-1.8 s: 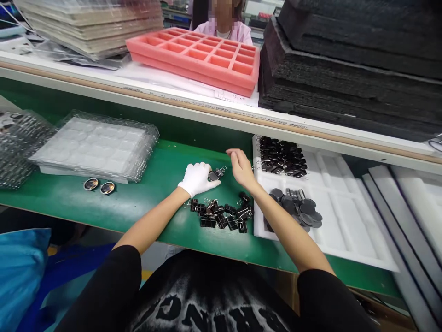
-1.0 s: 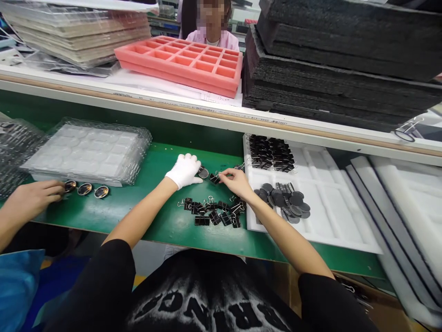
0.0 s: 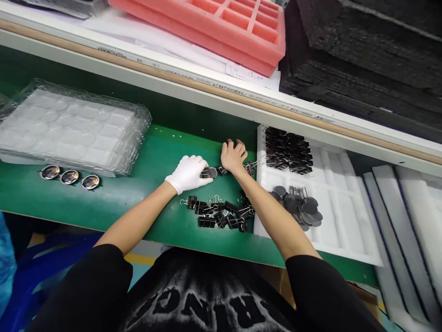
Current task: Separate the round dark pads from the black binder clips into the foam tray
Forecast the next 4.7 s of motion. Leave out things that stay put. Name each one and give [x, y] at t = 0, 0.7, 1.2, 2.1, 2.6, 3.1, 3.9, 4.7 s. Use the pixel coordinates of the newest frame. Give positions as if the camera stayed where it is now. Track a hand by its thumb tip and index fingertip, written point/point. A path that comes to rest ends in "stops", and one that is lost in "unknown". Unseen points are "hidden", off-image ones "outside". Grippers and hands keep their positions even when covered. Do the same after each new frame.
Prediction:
round watch part with dark pad and binder clip: [211, 172] [213, 170] [204, 168] hidden hidden [317, 144] stops
black binder clip: [223, 171] [222, 169] [213, 170] hidden hidden hidden hidden hidden
round metal-rimmed watch part: [90, 182] [90, 182] [90, 182] [90, 182] [90, 182] [90, 182] [141, 191] [200, 160]
round metal-rimmed watch part: [70, 177] [70, 177] [70, 177] [70, 177] [70, 177] [70, 177] [130, 197] hidden
left hand: [211, 178]/[205, 169] [215, 176]/[207, 168] [205, 151]/[202, 170] [202, 151]/[204, 156] [202, 152]/[206, 156] [143, 172]/[144, 165] [144, 197]/[131, 185] [204, 167]/[191, 162]
right hand: [226, 143]/[227, 141] [229, 142]/[229, 142] [213, 174]/[213, 165] [331, 142]/[326, 140] [330, 145]/[334, 148] [304, 193]/[296, 187] [311, 197]/[306, 185] [303, 203]/[299, 198]

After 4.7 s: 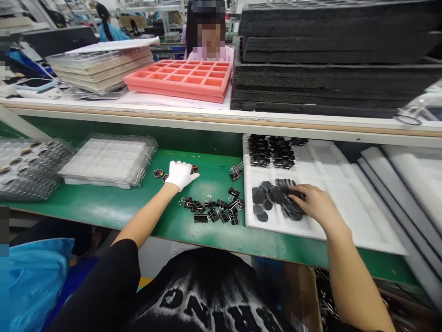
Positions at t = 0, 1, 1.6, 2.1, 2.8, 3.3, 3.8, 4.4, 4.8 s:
round metal-rimmed watch part: [194, 170] [204, 175] [208, 175] [209, 175] [212, 175] [204, 178] [204, 174] [209, 174] [210, 174]
round dark pad: [293, 193] [204, 174] [208, 174] [209, 174] [212, 173] [204, 177] [205, 174] [209, 173] [211, 174]
black binder clip: hidden hidden hidden [233, 174] [221, 170] [220, 172] [216, 173] stops
left hand: [199, 175]/[188, 172] [211, 181]/[207, 175] [211, 178]/[209, 171] [210, 179]/[207, 175] [209, 177]/[209, 175] [209, 184]/[207, 166] [209, 178]/[202, 174] [212, 177]/[206, 170] [214, 179]/[209, 169]
right hand: [290, 194]/[288, 191] [208, 175]/[202, 178] [228, 167]/[220, 166] [233, 169]/[234, 171] [224, 165]/[231, 172] [222, 171]/[219, 169] [218, 148]/[218, 149] [221, 151]/[222, 150] [221, 150]/[222, 151]

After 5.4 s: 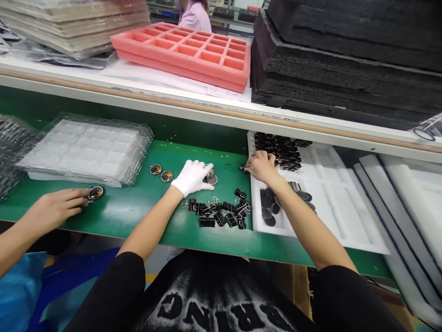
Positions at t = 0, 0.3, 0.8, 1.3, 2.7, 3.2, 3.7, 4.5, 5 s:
round metal-rimmed watch part: [166, 176] [166, 176] [166, 176] [166, 176] [166, 176] [166, 176] [166, 176] [170, 176] [212, 175]
black binder clip: [245, 169] [228, 170] [222, 174] [223, 173] hidden hidden hidden hidden hidden
round dark pad: hidden hidden hidden hidden hidden hidden hidden [306, 171] [218, 174]
left hand: [214, 187]/[212, 169] [209, 181]/[210, 166] [209, 179]/[207, 169] [214, 178]/[210, 169] [207, 157]/[209, 164] [206, 159]/[208, 166] [207, 160]/[209, 165] [172, 181]/[170, 171] [213, 180]/[213, 171]
right hand: [245, 166]/[248, 167] [228, 168]/[232, 171] [219, 149]/[221, 148] [226, 150]/[224, 149] unknown

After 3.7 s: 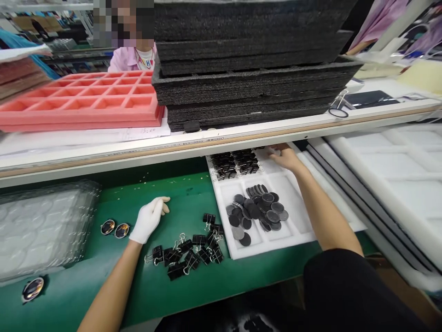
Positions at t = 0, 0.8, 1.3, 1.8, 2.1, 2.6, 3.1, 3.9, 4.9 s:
round metal-rimmed watch part: [122, 231] [129, 230] [177, 210] [178, 210] [178, 208] [179, 208] [183, 209] [180, 209] [185, 206]
round dark pad: hidden [261, 177] [179, 209] [178, 209] [177, 207] [178, 207] [182, 207] [180, 208] [185, 206]
black binder clip: [209, 219] [209, 219] [209, 219] [209, 219] [209, 219] [209, 219] [199, 207] [194, 203] [195, 202]
left hand: [161, 200]/[168, 201] [131, 237]/[128, 224] [178, 216]/[177, 204] [179, 216]/[178, 203] [179, 213]/[178, 203] [181, 214]/[178, 208] [183, 215]/[181, 203] [183, 213]/[180, 204] [186, 212]/[187, 200]

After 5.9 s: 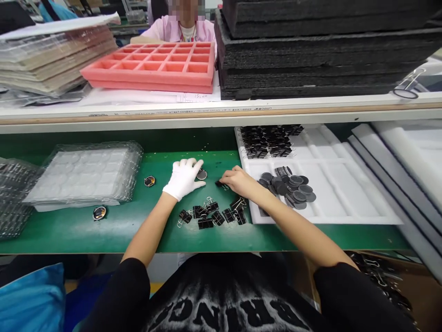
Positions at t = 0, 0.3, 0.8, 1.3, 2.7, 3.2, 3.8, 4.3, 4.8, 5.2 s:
round metal-rimmed watch part: [202, 174] [205, 175] [207, 175] [212, 176] hidden hidden hidden hidden hidden hidden
round metal-rimmed watch part: [150, 182] [150, 182] [150, 182] [150, 182] [150, 182] [150, 182] [149, 182] [189, 182] [205, 175] [210, 174]
round dark pad: [202, 173] [205, 174] [207, 174] [211, 175] hidden hidden hidden hidden hidden hidden
black binder clip: [220, 184] [217, 175] [215, 175] [216, 176] hidden hidden hidden hidden hidden hidden
round dark pad: hidden hidden hidden hidden hidden hidden hidden [289, 183] [239, 173] [212, 173]
left hand: [204, 182]/[202, 163] [205, 180]/[200, 171] [207, 180]/[205, 171] [211, 180]/[211, 170] [199, 161]/[202, 167] [200, 161]/[202, 168] [176, 176]/[172, 174] [198, 185]/[192, 168] [213, 182]/[208, 167] [211, 180]/[211, 165]
right hand: [224, 181]/[219, 186] [222, 171]/[215, 164] [216, 154]/[219, 152] [222, 153]/[220, 153] unknown

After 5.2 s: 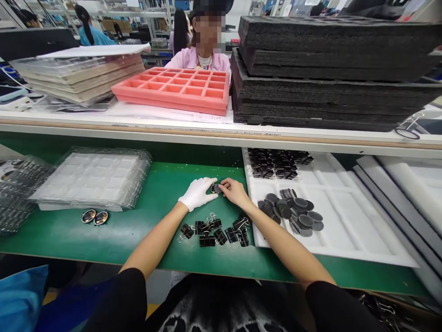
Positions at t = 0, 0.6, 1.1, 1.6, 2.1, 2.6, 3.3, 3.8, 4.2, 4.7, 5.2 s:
black binder clip: [215, 224] [215, 223] [223, 194] [225, 191] [225, 193] [224, 192] [221, 185] [213, 188] [207, 191] stops
black binder clip: hidden hidden hidden hidden hidden [243, 221] [241, 210] [242, 213] [239, 211] [223, 189] [224, 191]
left hand: [216, 195]/[217, 180] [216, 193]/[215, 189] [215, 184]/[214, 178] [217, 193]/[214, 182] [220, 199]/[212, 189] [223, 197]/[216, 190] [216, 195]/[224, 184] [214, 198]/[215, 183] [215, 196]/[210, 187] stops
right hand: [219, 186]/[220, 187] [217, 217]/[216, 215] [230, 190]/[234, 194] [227, 171]/[229, 168] [224, 166]/[226, 164] [227, 164]/[226, 165] [251, 211]/[247, 213] [246, 209]/[240, 205] [237, 213]/[242, 208] [227, 188]/[222, 186] [222, 164]/[223, 165]

